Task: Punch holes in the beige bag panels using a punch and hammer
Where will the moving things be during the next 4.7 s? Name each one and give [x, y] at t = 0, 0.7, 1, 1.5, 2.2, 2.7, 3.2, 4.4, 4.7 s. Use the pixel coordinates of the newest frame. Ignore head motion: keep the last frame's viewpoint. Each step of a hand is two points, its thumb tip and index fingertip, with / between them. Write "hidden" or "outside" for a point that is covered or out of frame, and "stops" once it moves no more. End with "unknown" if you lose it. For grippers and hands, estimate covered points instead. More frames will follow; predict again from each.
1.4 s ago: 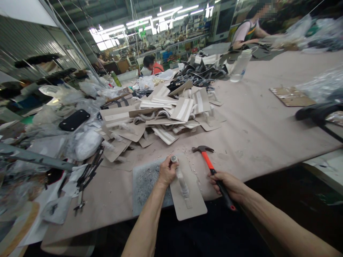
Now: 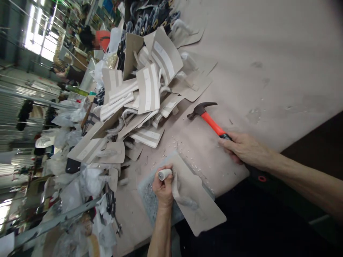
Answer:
claw hammer with red and black handle: [223, 135] [219, 134] [217, 134] [216, 140] [217, 141] [205, 161] [175, 209] [208, 173] [208, 173]
metal hole punch with white wrap: [165, 174] [165, 175] [165, 174] [163, 175] [163, 174] [162, 176] [163, 174] [165, 174] [152, 173]
left hand: [169, 174]/[166, 169] [169, 174]/[166, 169] [170, 174]/[167, 169] [168, 178]/[166, 172] [168, 178]/[166, 171] [167, 180]/[167, 176] [167, 179]/[168, 177] [170, 178]/[169, 174] [159, 175]/[160, 172]
right hand: [217, 141]/[226, 147] [215, 140]/[224, 147] [213, 140]/[223, 148] [212, 144]/[219, 149] [213, 140]/[214, 148] [199, 161]/[207, 165] [174, 224]/[189, 221] [185, 194]/[182, 176] [177, 202]/[177, 192]

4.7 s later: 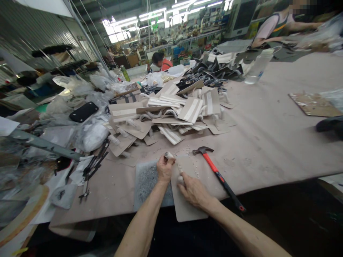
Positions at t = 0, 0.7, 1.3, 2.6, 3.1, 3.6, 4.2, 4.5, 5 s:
claw hammer with red and black handle: [217, 173] [217, 173] [217, 173] [214, 174] [214, 168] [210, 168] [207, 176] [214, 175] [214, 175]
metal hole punch with white wrap: [169, 156] [161, 155] [175, 155] [174, 160] stops
left hand: [175, 159]/[174, 159] [164, 155]/[163, 155] [179, 157]/[177, 154] [176, 163]/[177, 161] [177, 165]/[178, 161] [176, 165]/[178, 163] [177, 165]/[178, 162] [177, 166]/[178, 163] [177, 165]/[177, 157]
right hand: [179, 185]/[178, 180] [187, 186]/[183, 181] [182, 183]/[182, 171] [215, 181]/[215, 178] [208, 171]/[213, 174] [207, 170]/[210, 174] [203, 179]/[207, 181] [211, 174]/[214, 178] [187, 178]/[182, 174]

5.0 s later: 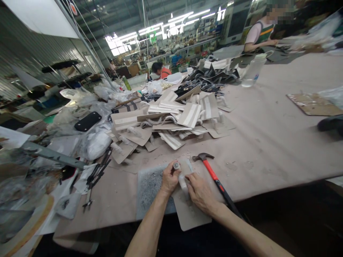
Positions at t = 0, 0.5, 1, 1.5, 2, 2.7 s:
right hand: [188, 184]/[184, 179] [188, 183]/[184, 180] [182, 186]/[183, 180] [180, 188]/[182, 177] stops

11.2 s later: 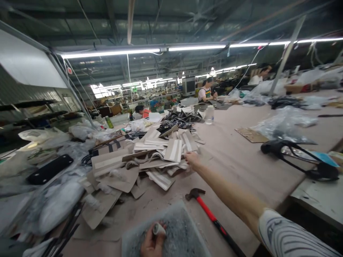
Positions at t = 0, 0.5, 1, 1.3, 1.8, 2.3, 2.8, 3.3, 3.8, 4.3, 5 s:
claw hammer with red and black handle: [213, 218] [213, 218] [213, 218] [213, 218] [213, 218] [213, 218] [213, 218] [213, 218] [216, 223] [215, 227] [216, 249]
metal hole punch with white wrap: hidden [159, 230] [156, 229] [157, 228] [165, 209] [167, 210] [165, 210] [168, 210] stops
beige bag panel with handle: [174, 151] [178, 182] [187, 252] outside [188, 254] outside [187, 256] [190, 256] stops

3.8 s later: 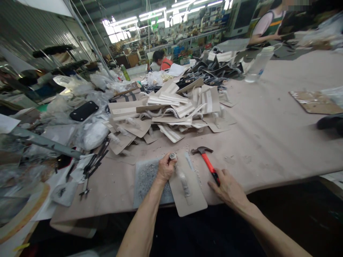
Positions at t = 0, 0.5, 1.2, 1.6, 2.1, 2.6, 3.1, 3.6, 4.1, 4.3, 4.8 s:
claw hammer with red and black handle: [214, 173] [212, 175] [207, 187] [207, 188] [207, 188] [208, 189] [214, 184] [206, 196] [209, 192] [210, 192] [215, 185]
right hand: [212, 179]/[214, 171] [205, 176]/[206, 177] [203, 189]/[203, 190] [199, 209]/[196, 192] [193, 220]/[192, 210] [209, 196]/[209, 183] [211, 181]/[208, 184] [196, 206]/[198, 206] [202, 204]/[205, 205] [201, 202]/[204, 203] [209, 181]/[211, 187]

